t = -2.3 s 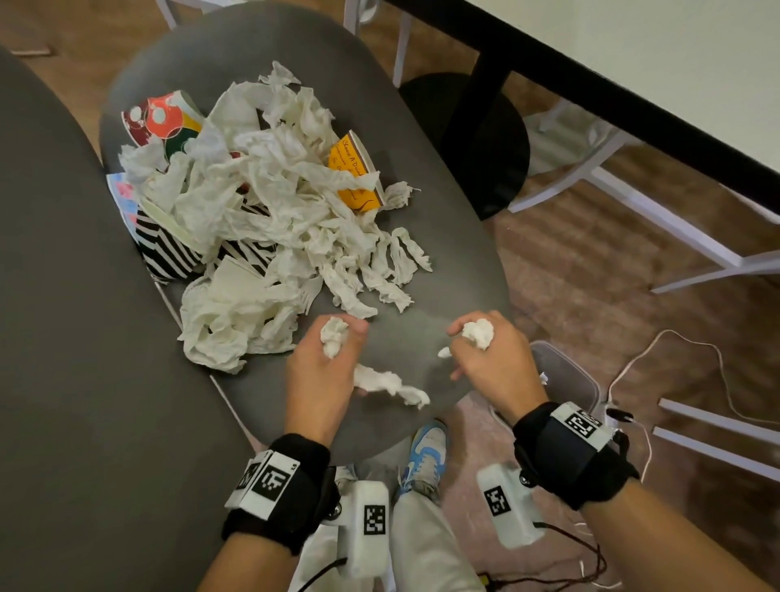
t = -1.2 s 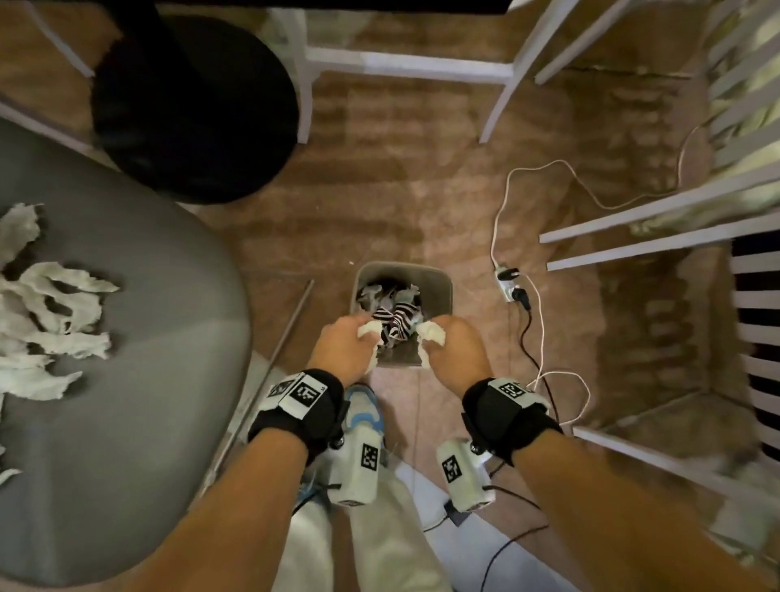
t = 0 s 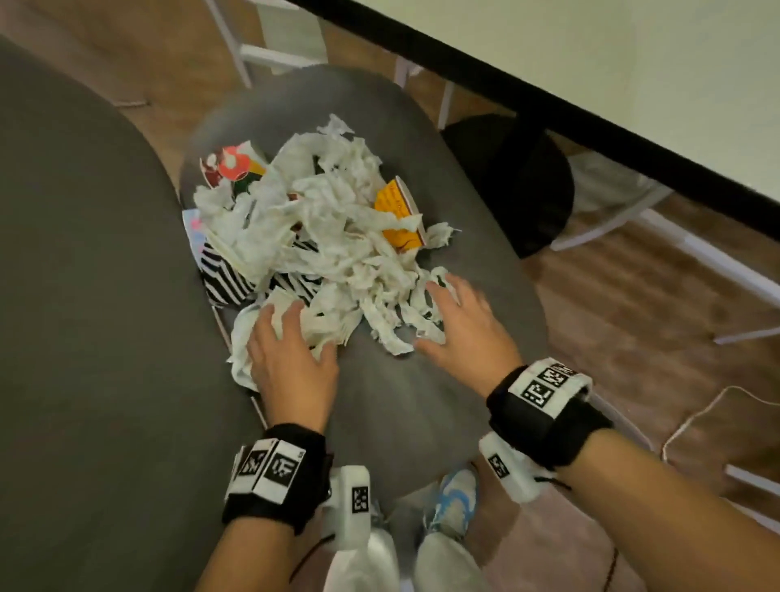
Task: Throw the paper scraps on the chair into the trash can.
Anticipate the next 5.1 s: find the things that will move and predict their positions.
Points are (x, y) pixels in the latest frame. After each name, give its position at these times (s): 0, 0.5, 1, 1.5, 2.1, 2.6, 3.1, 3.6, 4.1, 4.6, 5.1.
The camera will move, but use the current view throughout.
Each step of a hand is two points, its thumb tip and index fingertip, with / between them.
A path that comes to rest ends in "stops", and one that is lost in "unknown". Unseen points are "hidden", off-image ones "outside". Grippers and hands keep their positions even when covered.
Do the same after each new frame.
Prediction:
bunch of white paper scraps: (327, 322) (320, 342) (332, 350) (367, 371) (362, 397) (384, 398) (341, 386) (318, 401) (428, 378) (597, 454) (603, 458)
small white paper scrap: (435, 283) (413, 315) (415, 315) (426, 335) (462, 352) (470, 389) (480, 375) (499, 383) (533, 387) (621, 469) (627, 491)
left hand: (328, 343)/(300, 305) (323, 350)/(324, 341) (332, 352)/(320, 368) (380, 361)/(365, 334) (358, 382)/(360, 377) (377, 375)/(376, 385) (359, 386)/(345, 375) (338, 392)/(311, 390) (463, 361)/(457, 370) (613, 445)/(610, 455) (642, 476)/(604, 437)
right hand: (415, 339)/(427, 282) (434, 333)/(426, 324) (409, 321)/(427, 304) (438, 346)/(433, 318) (478, 351)/(456, 343) (477, 369)/(461, 372) (483, 380)/(476, 383) (479, 381)/(499, 398) (513, 369)/(525, 406) (636, 472)/(619, 464) (623, 501)/(635, 478)

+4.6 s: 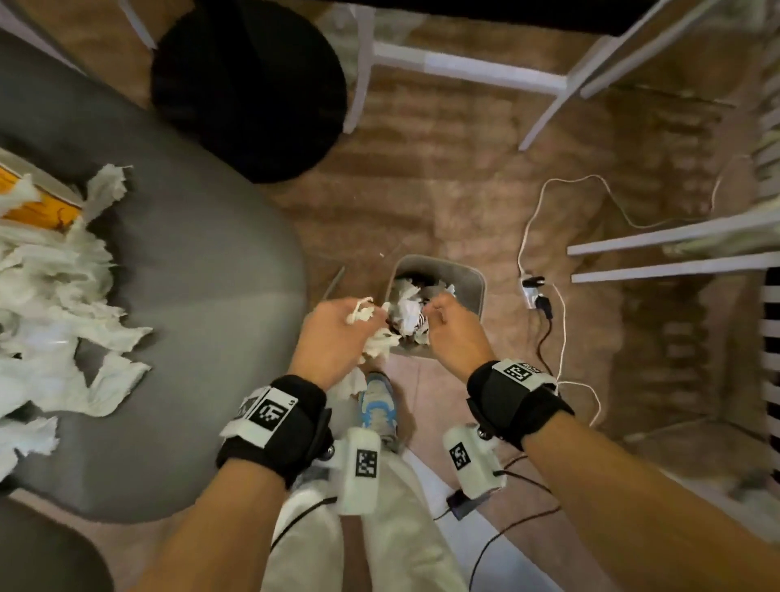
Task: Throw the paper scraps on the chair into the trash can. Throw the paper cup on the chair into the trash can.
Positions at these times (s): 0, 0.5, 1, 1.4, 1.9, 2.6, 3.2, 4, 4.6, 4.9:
bunch of white paper scraps: (370, 325) (429, 312) (404, 313) hidden hidden hidden hidden hidden hidden hidden
small white paper scrap: (420, 320) (462, 326) (429, 314) hidden hidden hidden hidden hidden hidden hidden
flattened white paper cup: outside outside outside outside outside outside (130, 363) (415, 307) hidden hidden
orange paper cup: (37, 198) (37, 198) (37, 198) (37, 198) (40, 171) (113, 191) (310, 260) (433, 320) stops
left hand: (383, 308)/(387, 318) (459, 310)/(429, 293) (382, 362)/(390, 351) (15, 376)/(4, 354) outside outside (99, 368)/(90, 371) (422, 328)/(396, 323) (76, 381)/(28, 347) (104, 388)/(88, 370)
right hand: (435, 314)/(422, 315) (461, 338)/(469, 311) (431, 347)/(430, 321) (159, 310)/(146, 276) outside/(30, 180) (51, 227)/(64, 229) (269, 269)/(279, 278) (452, 329)/(467, 317) (155, 285)/(143, 241) (117, 314)/(80, 257)

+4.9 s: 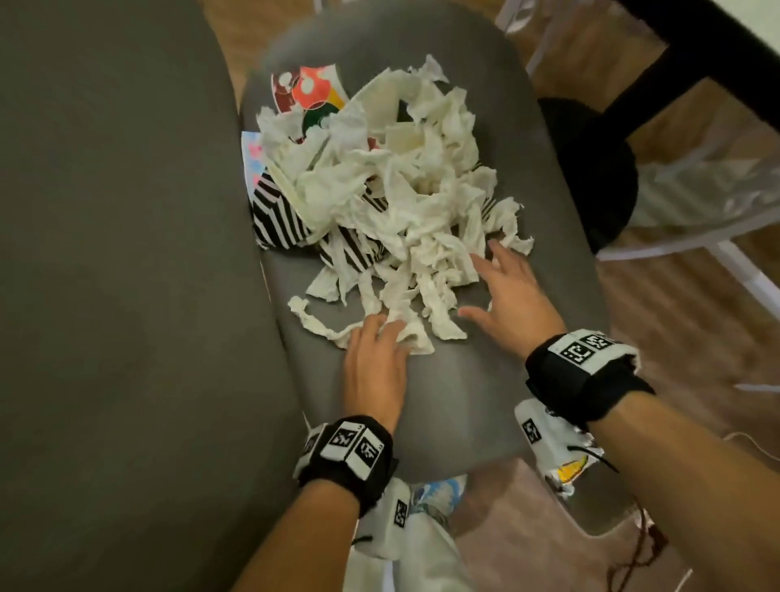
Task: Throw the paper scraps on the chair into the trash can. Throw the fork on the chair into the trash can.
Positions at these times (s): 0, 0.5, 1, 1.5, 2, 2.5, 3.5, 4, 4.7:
crumpled white paper scrap: (402, 315) (432, 310) (405, 318) (397, 330) (426, 366) (442, 369) (591, 445) hidden hidden
twisted white paper scrap: (508, 227) (492, 244) (507, 298) (503, 319) (523, 335) (553, 387) (649, 513) hidden hidden
curled white paper strip: (317, 323) (317, 323) (317, 323) (317, 323) (317, 323) (317, 323) (317, 323) (317, 323) (350, 341)
left hand: (404, 349)/(403, 327) (428, 328)/(430, 271) (404, 322)/(391, 319) (403, 319)/(386, 331) (465, 399)/(441, 336) (463, 359)/(469, 345) (627, 488)/(612, 456) (612, 507)/(627, 505) (368, 288)/(358, 274)
right hand: (461, 311)/(469, 255) (471, 293)/(477, 240) (513, 295)/(517, 293) (492, 314)/(504, 325) (486, 326)/(505, 335) (553, 369)/(539, 363) (640, 522)/(637, 504) (653, 531)/(650, 498) (482, 256)/(477, 225)

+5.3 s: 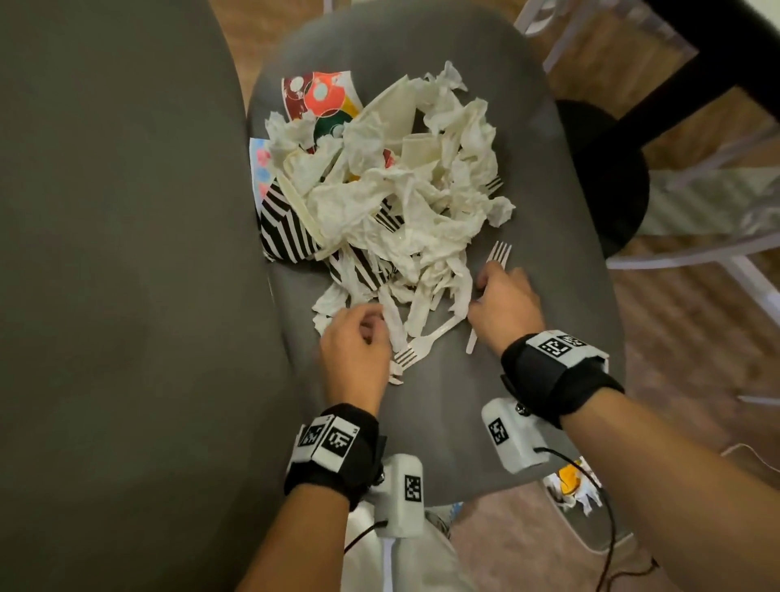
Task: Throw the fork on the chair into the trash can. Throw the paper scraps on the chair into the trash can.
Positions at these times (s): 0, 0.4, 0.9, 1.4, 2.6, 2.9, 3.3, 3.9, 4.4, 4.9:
curled white paper strip: (388, 372) (374, 394) (394, 390) (649, 440) hidden hidden hidden hidden hidden hidden
pair of white plastic forks: (487, 287) (492, 320) (595, 359) outside hidden hidden hidden hidden hidden hidden
crumpled white paper scrap: hidden hidden hidden hidden hidden hidden (392, 220) (420, 301) (390, 334) (387, 328)
crumpled white paper wad: hidden hidden hidden hidden hidden (461, 255) (434, 245) (520, 318) (507, 336) (510, 356)
left hand: (380, 320)/(382, 304) (350, 314)/(337, 300) (398, 350)/(400, 341) (700, 502)/(722, 506) (565, 435)/(592, 441) (410, 269)/(414, 248) (377, 248)/(397, 219) (390, 291)/(404, 289) (394, 325)/(385, 316) (406, 318)/(393, 313)
right hand: (475, 299)/(479, 288) (498, 313)/(486, 291) (586, 366)/(594, 342) (779, 570)/outside (654, 458)/(650, 450) (550, 323)/(551, 308) (440, 280)/(433, 236) (543, 330)/(528, 313) (522, 339)/(515, 328) (516, 342)/(511, 337)

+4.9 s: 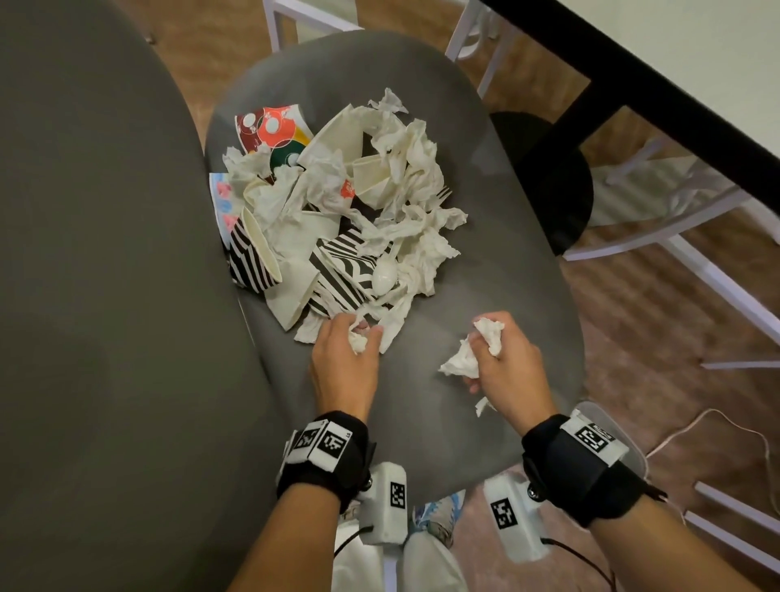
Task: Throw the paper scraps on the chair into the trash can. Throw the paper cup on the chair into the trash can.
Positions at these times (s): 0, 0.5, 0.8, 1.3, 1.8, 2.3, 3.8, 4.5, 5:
crumpled white paper scrap: (358, 337) (408, 335) (453, 345) (602, 430) (614, 476) hidden hidden hidden hidden
crumpled white paper wad: (474, 348) (507, 365) (568, 366) (658, 476) (639, 496) (628, 471) hidden hidden hidden
zebra-striped paper cup: (252, 254) (252, 254) (252, 254) (252, 254) (252, 254) (252, 254) (310, 233) (570, 396) (617, 470)
zebra-striped paper cup: (349, 251) (349, 251) (349, 251) (349, 251) (349, 251) (349, 251) (404, 246) (619, 429) (639, 493)
left hand: (375, 325)/(363, 322) (401, 309)/(406, 344) (485, 334)/(478, 348) (596, 429)/(631, 446) (614, 477)/(615, 474) (625, 453)/(622, 443) (297, 250)/(288, 220) (559, 399)/(561, 383) (616, 504)/(578, 464)
right hand: (478, 334)/(474, 330) (482, 335)/(509, 375) (537, 358)/(547, 372) (639, 479)/(641, 459) (631, 507)/(637, 499) (642, 466)/(641, 443) (422, 257)/(428, 260) (642, 449)/(636, 457) (660, 524)/(669, 527)

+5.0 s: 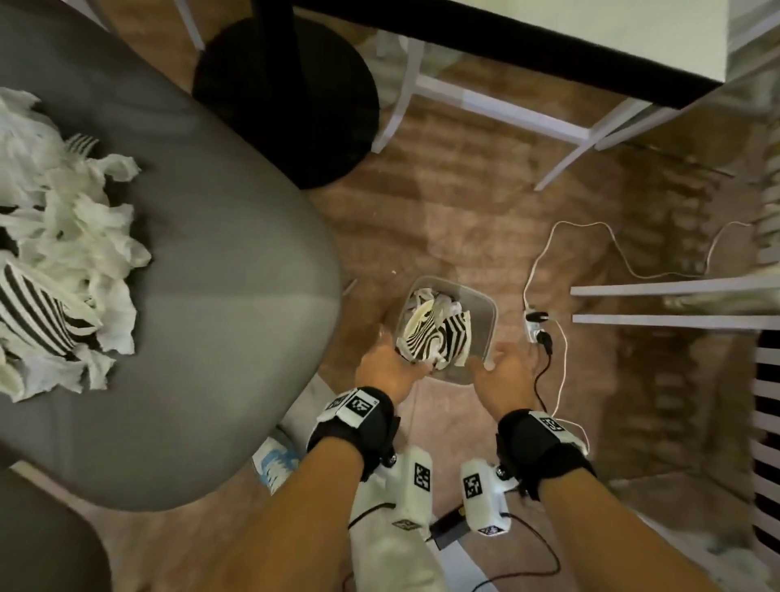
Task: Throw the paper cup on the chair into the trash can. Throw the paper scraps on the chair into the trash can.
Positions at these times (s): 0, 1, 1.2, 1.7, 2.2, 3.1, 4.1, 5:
zebra-striped paper cup: (43, 311) (10, 312) (28, 318) (92, 282) (410, 300) (465, 310) hidden hidden
flattened white paper cup: outside outside outside outside (347, 284) hidden hidden hidden
crumpled white paper scrap: hidden hidden hidden hidden hidden hidden (56, 342) (31, 333)
small white paper scrap: hidden hidden hidden hidden hidden hidden (113, 220) (127, 235)
left hand: (429, 361)/(398, 344) (8, 337)/outside outside outside (340, 301)/(338, 292) (354, 332)/(361, 326) (61, 332)/(53, 333) (23, 343)/(8, 317)
right hand: (473, 355)/(489, 351) outside/(36, 277) (23, 315)/(46, 291) (112, 275)/(121, 269) (422, 305)/(428, 299) (389, 310)/(395, 287) (101, 275)/(118, 262) (145, 234)/(131, 226)

